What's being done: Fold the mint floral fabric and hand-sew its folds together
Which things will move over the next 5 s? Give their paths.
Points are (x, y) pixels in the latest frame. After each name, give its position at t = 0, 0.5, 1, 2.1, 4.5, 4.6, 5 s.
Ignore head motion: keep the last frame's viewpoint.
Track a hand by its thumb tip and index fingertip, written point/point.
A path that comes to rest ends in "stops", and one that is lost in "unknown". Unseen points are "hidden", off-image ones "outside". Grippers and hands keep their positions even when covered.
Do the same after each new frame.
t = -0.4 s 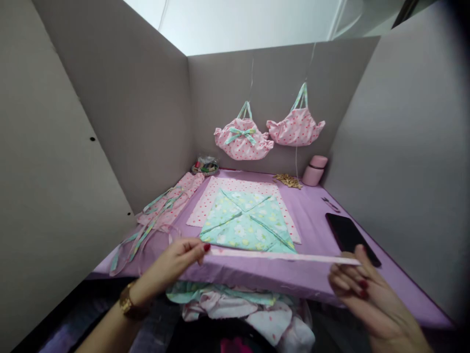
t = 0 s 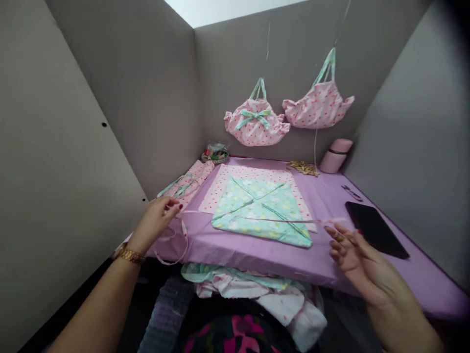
loose mint floral cloth: (220, 276) (206, 273) (241, 286) (158, 323) hidden hidden (208, 278)
crumpled pink polka-dot cloth: (257, 296) (257, 296) (237, 314) (238, 303) (252, 293) (251, 290) (255, 288)
left hand: (184, 206)/(180, 208) (249, 289)/(261, 280) (229, 313)/(236, 320) unknown
right hand: (352, 231)/(347, 233) (285, 293)/(278, 298) (295, 295)/(299, 304) (255, 325)/(257, 323) unknown

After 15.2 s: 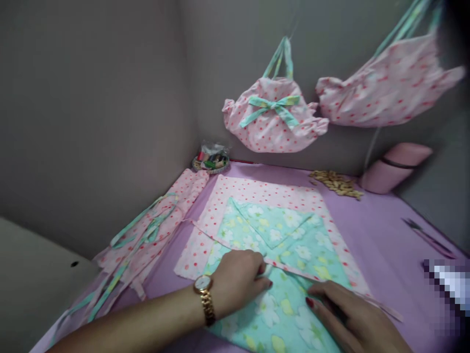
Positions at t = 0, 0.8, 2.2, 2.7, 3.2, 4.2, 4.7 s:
pink polka-dot fabric strap: (228, 246) (245, 248) (220, 245) (241, 260) (246, 268) (235, 326) (209, 302)
folded mint floral fabric square: (273, 270) (283, 273) (275, 262) (278, 273) (277, 275) (276, 279) (277, 275)
left hand: (271, 285)/(261, 278) (298, 307)/(284, 313) (271, 289)/(275, 287) outside unknown
right hand: (314, 307)/(311, 300) (333, 290)/(326, 284) unknown

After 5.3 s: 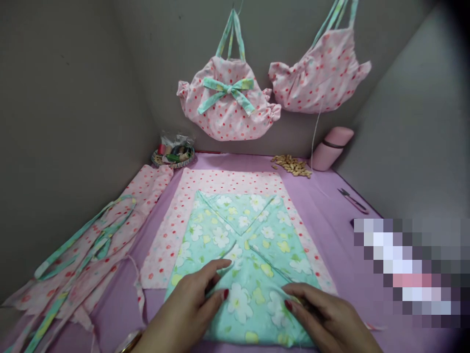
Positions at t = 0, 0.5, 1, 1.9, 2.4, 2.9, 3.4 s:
left hand: (223, 288)/(227, 261) (239, 283)/(251, 261) (264, 306)/(266, 270) (215, 268)/(226, 257) (208, 296)/(213, 266) (235, 301)/(243, 265) (268, 294)/(276, 260)
right hand: (288, 301)/(278, 298) (343, 290)/(332, 285) (344, 317)/(350, 334) (258, 277)/(239, 268) (255, 277)/(239, 268) (257, 276)/(242, 272) (328, 298)/(318, 288)

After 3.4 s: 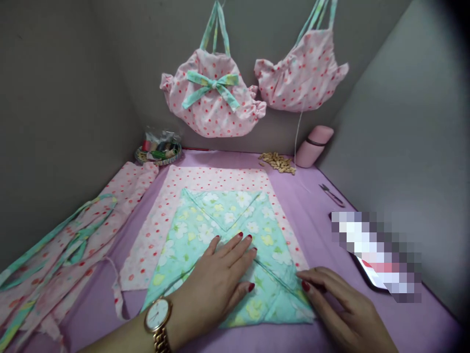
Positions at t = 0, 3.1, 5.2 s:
needle with white thread: (297, 134) (311, 115) hidden
left hand: (250, 286)/(258, 254) (236, 245)/(244, 223) outside
right hand: (305, 287)/(296, 278) (312, 65)/(306, 76) unknown

